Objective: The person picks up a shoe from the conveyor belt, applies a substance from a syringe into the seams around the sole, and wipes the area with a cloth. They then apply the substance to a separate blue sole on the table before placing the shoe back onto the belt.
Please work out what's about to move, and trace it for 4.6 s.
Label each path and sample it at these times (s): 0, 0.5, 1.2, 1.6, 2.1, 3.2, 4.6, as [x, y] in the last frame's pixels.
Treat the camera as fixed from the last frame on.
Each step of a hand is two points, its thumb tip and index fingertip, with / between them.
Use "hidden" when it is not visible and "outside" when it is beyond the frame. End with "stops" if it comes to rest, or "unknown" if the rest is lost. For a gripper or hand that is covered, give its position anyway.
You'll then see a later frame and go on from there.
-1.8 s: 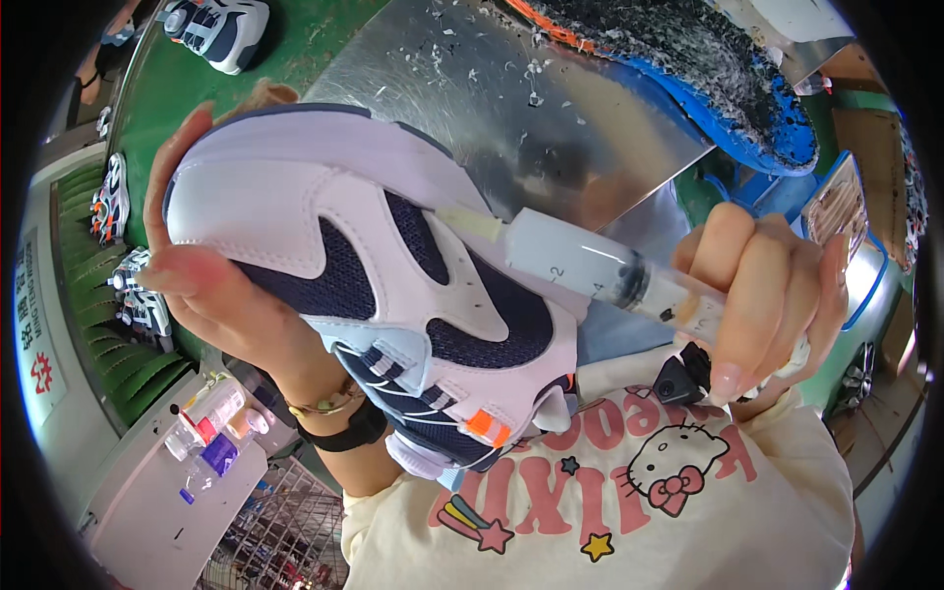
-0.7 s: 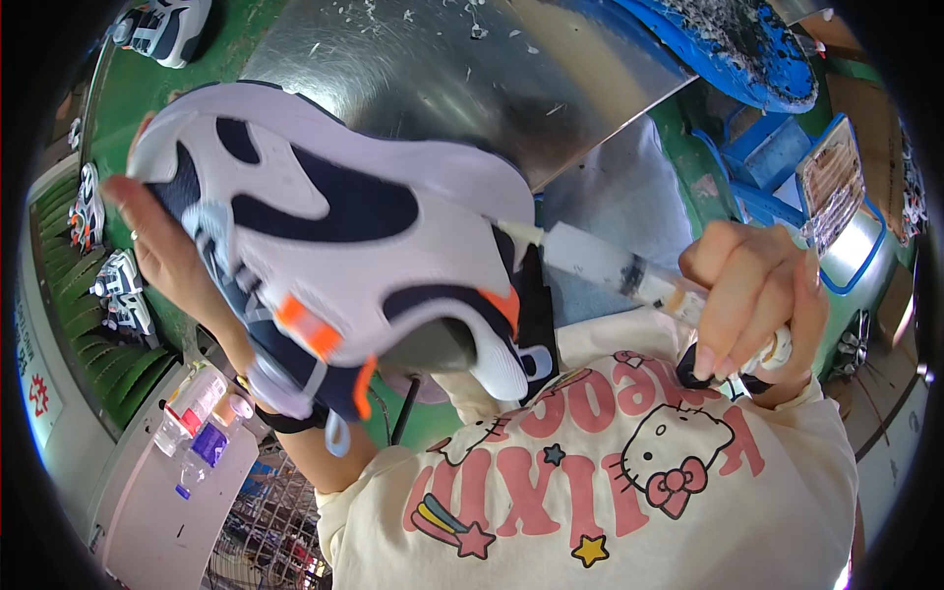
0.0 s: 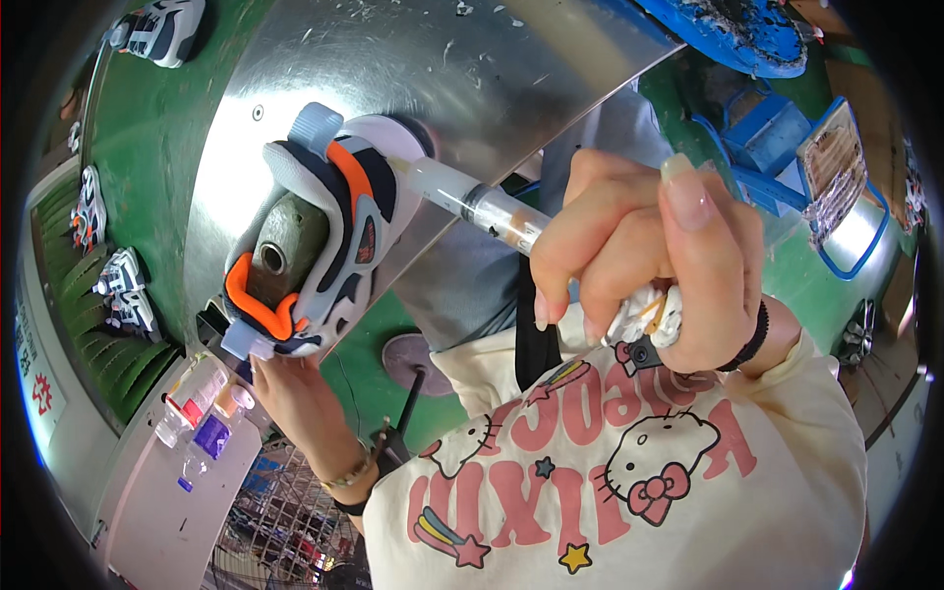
clear plastic syringe: [479, 205] [477, 229] [504, 257] [528, 293] [615, 324] [736, 251] [696, 20]
white and navy sneaker: [325, 236] [365, 262] [377, 267] [376, 271] [396, 245] [350, 123] [109, 267]
left hand: [257, 340]/[260, 312] [351, 384]/[373, 353] [423, 386]/[414, 302] [438, 378]/[427, 284] [494, 346]/[495, 249] [519, 106]/outside [138, 143]/[167, 130]
right hand: [696, 238]/[611, 236] [668, 232]/[597, 324] [703, 238]/[604, 322] [726, 337]/[643, 374] [793, 368]/[733, 394] [863, 458]/[751, 488] [747, 66]/outside

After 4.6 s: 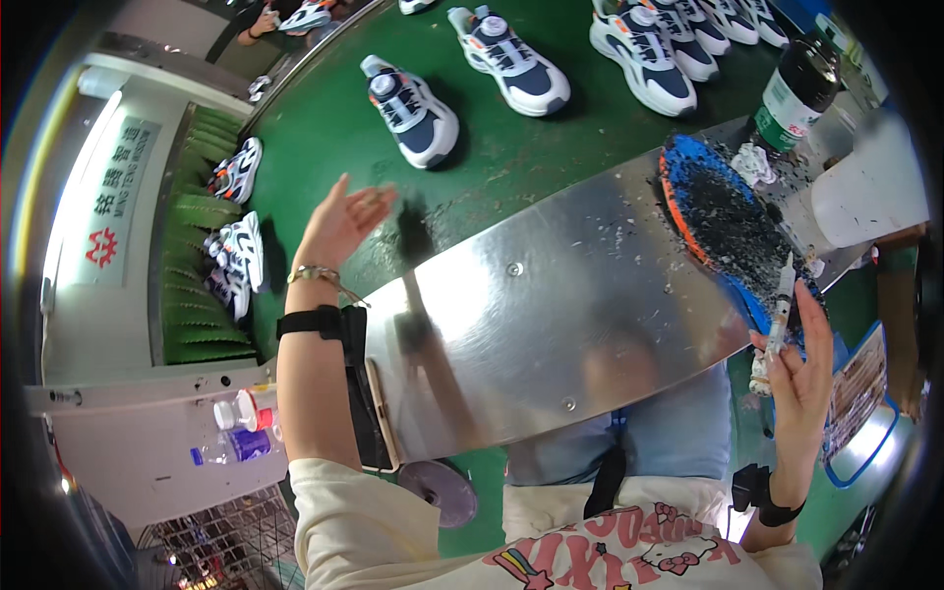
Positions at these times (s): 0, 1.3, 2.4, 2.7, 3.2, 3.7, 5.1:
clear plastic syringe: [776, 327] [800, 356] [767, 432] [729, 407] [685, 386] [676, 412] [669, 407]
white and navy sneaker: [411, 115] [532, 447] [646, 419] [602, 367] [564, 351] [531, 350] [499, 345]
left hand: [353, 178]/[378, 188] [410, 411]/[396, 378] [674, 467]/[602, 253] [544, 369]/[510, 188] [439, 249]/[474, 166] [403, 223]/[446, 167] [392, 298]/[418, 295]
right hand: [790, 356]/[814, 294] [826, 378]/[795, 343] [867, 492]/[791, 530] [849, 463]/[752, 478] [798, 437]/[713, 438] [761, 452]/[703, 455] [696, 446]/[680, 444]

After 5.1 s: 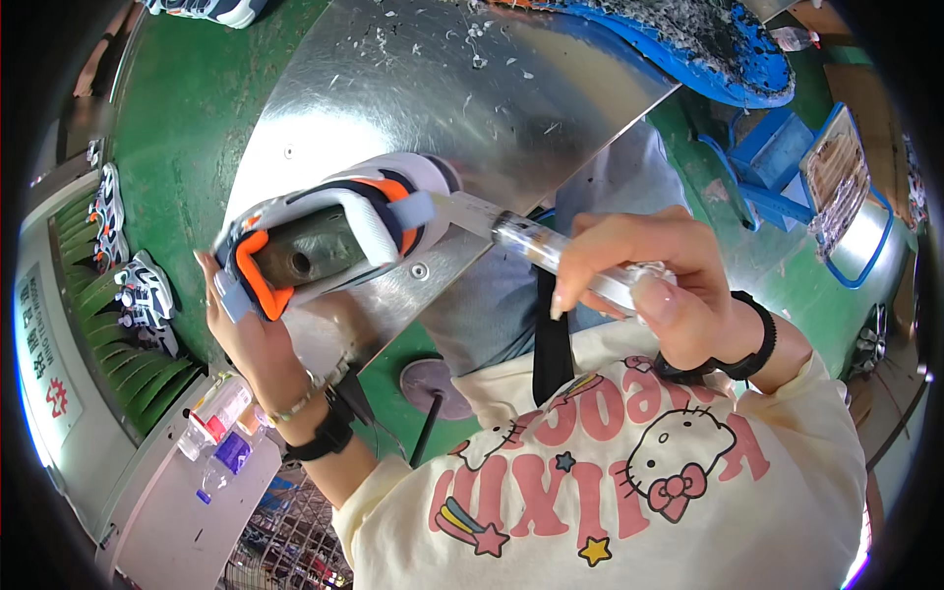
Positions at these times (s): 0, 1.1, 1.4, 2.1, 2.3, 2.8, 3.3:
clear plastic syringe: [524, 236] [521, 283] [537, 314] [629, 347] [652, 349] [727, 345] [695, 317]
white and navy sneaker: [336, 236] [407, 295] [409, 291] [413, 274] [412, 268] [423, 242] [330, 197]
left hand: [201, 260]/[233, 235] [443, 410]/[432, 338] [456, 405]/[458, 317] [508, 378]/[506, 276] [515, 369]/[513, 264] [539, 290]/[533, 140] [469, 147]/[485, 88]
right hand: [604, 293]/[573, 293] [618, 302]/[557, 326] [657, 335]/[579, 361] [752, 426]/[674, 411] [776, 442]/[692, 426] [826, 503]/[742, 451] [739, 550]/[694, 433]

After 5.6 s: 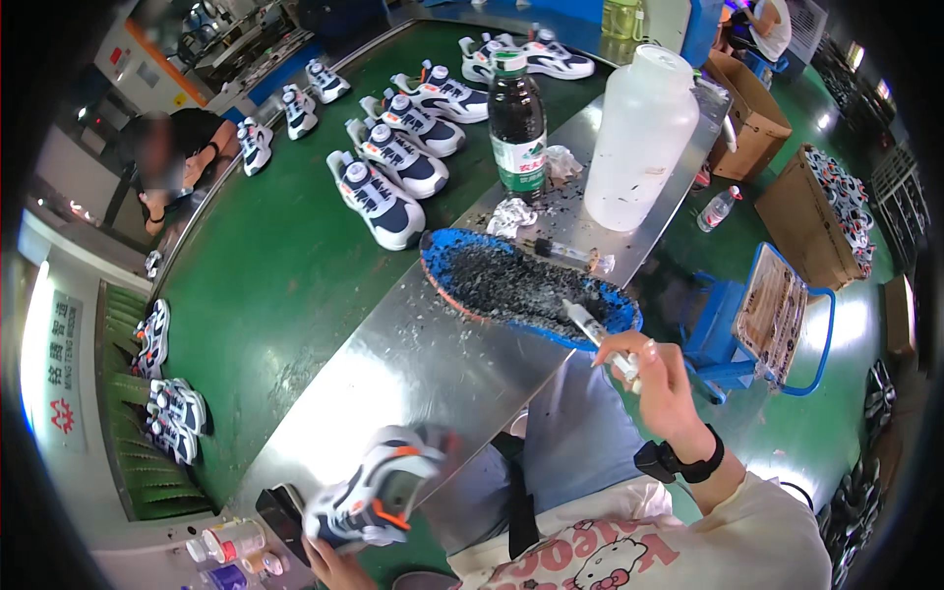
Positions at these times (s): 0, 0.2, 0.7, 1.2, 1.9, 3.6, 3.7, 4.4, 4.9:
clear plastic syringe: [602, 339] [588, 363] [507, 435] [504, 396] [468, 391] [481, 411] [480, 413] [483, 426] [494, 439]
white and navy sneaker: [376, 490] [386, 475] [387, 449] [376, 406] [389, 401] [377, 429] [377, 431] [418, 455] [426, 458]
left hand: [321, 540]/[305, 526] [309, 477]/[291, 427] [423, 442]/[373, 375] [362, 404]/[340, 330] [297, 333]/[319, 306] [310, 467]/[319, 457] [316, 476]/[324, 465] [415, 520]/[425, 498] [441, 528]/[449, 483]
right hand: [642, 341]/[601, 361] [651, 346]/[597, 377] [678, 424]/[560, 504] [641, 364]/[546, 444] [561, 362]/[520, 426] [527, 404]/[503, 436] [525, 406]/[502, 438] [526, 414]/[498, 448] [552, 423]/[518, 465]

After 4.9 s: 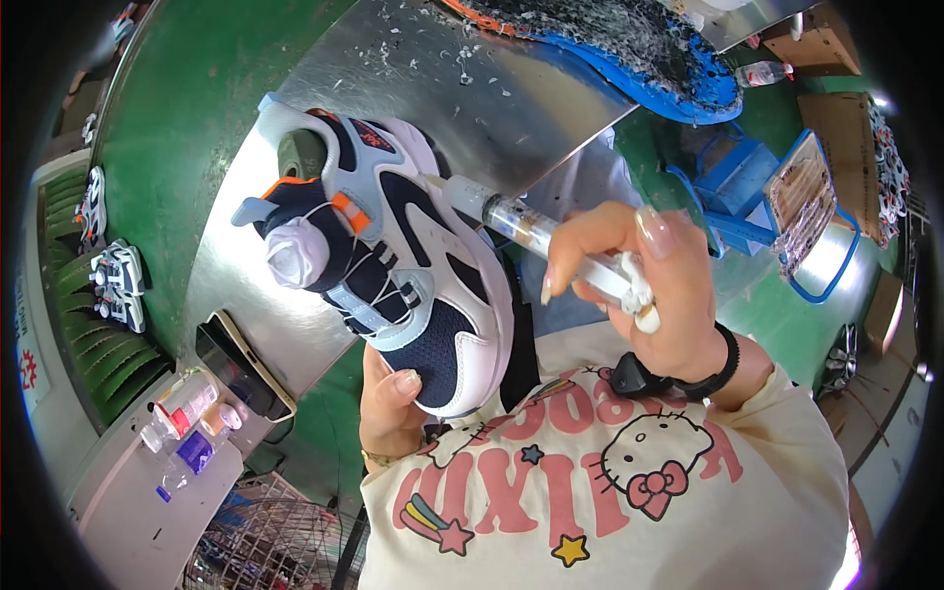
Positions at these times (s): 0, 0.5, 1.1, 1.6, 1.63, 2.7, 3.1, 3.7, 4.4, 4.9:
clear plastic syringe: [524, 226] [545, 260] [627, 291] [697, 278] [698, 276] [665, 237] [690, 214] [668, 96] [706, 107] [694, 110]
white and navy sneaker: [386, 258] [398, 255] [413, 235] [424, 203] [426, 200] [375, 100] [331, 81] [120, 258] stops
white and navy sneaker: outside outside outside outside outside outside outside outside [294, 75] [341, 301]
left hand: [412, 378]/[423, 294] [436, 371]/[440, 281] [492, 340]/[485, 251] [542, 269]/[526, 189] [542, 263]/[529, 179] [465, 80]/[524, 74] [426, 48]/[466, 46] [169, 99]/[191, 85] [271, 159]/[308, 133] [228, 361]/[237, 342]
right hand: [652, 214]/[561, 283] [674, 257]/[580, 318] [718, 372]/[736, 337] [742, 377]/[771, 316] [750, 377]/[771, 316] [753, 377]/[666, 337] [759, 387]/[670, 330] [775, 186]/[694, 175] [767, 143]/[714, 157] [750, 139]/[691, 152]

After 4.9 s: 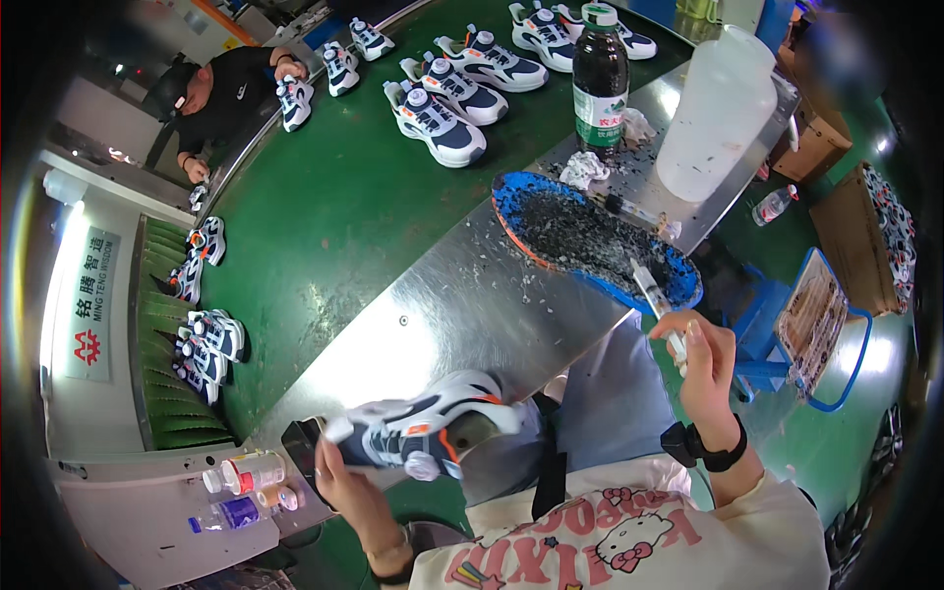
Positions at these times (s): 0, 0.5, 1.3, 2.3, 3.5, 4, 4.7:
clear plastic syringe: [661, 308] [628, 386] [574, 380] [548, 395] [544, 386] [539, 403] [560, 401]
white and navy sneaker: [425, 428] [479, 394] [463, 385] [433, 385] [417, 388] [435, 427] [471, 426]
left hand: [327, 446]/[335, 435] [476, 383]/[446, 307] [437, 364]/[418, 292] [322, 294]/[354, 257] [335, 396]/[343, 387] [389, 495]/[403, 484] [488, 509]/[481, 464]
right hand: [694, 318]/[662, 335] [793, 424]/[655, 447] [722, 390]/[617, 431] [625, 398]/[588, 428] [584, 391]/[564, 417] [581, 405]/[558, 430] [609, 396]/[579, 431]

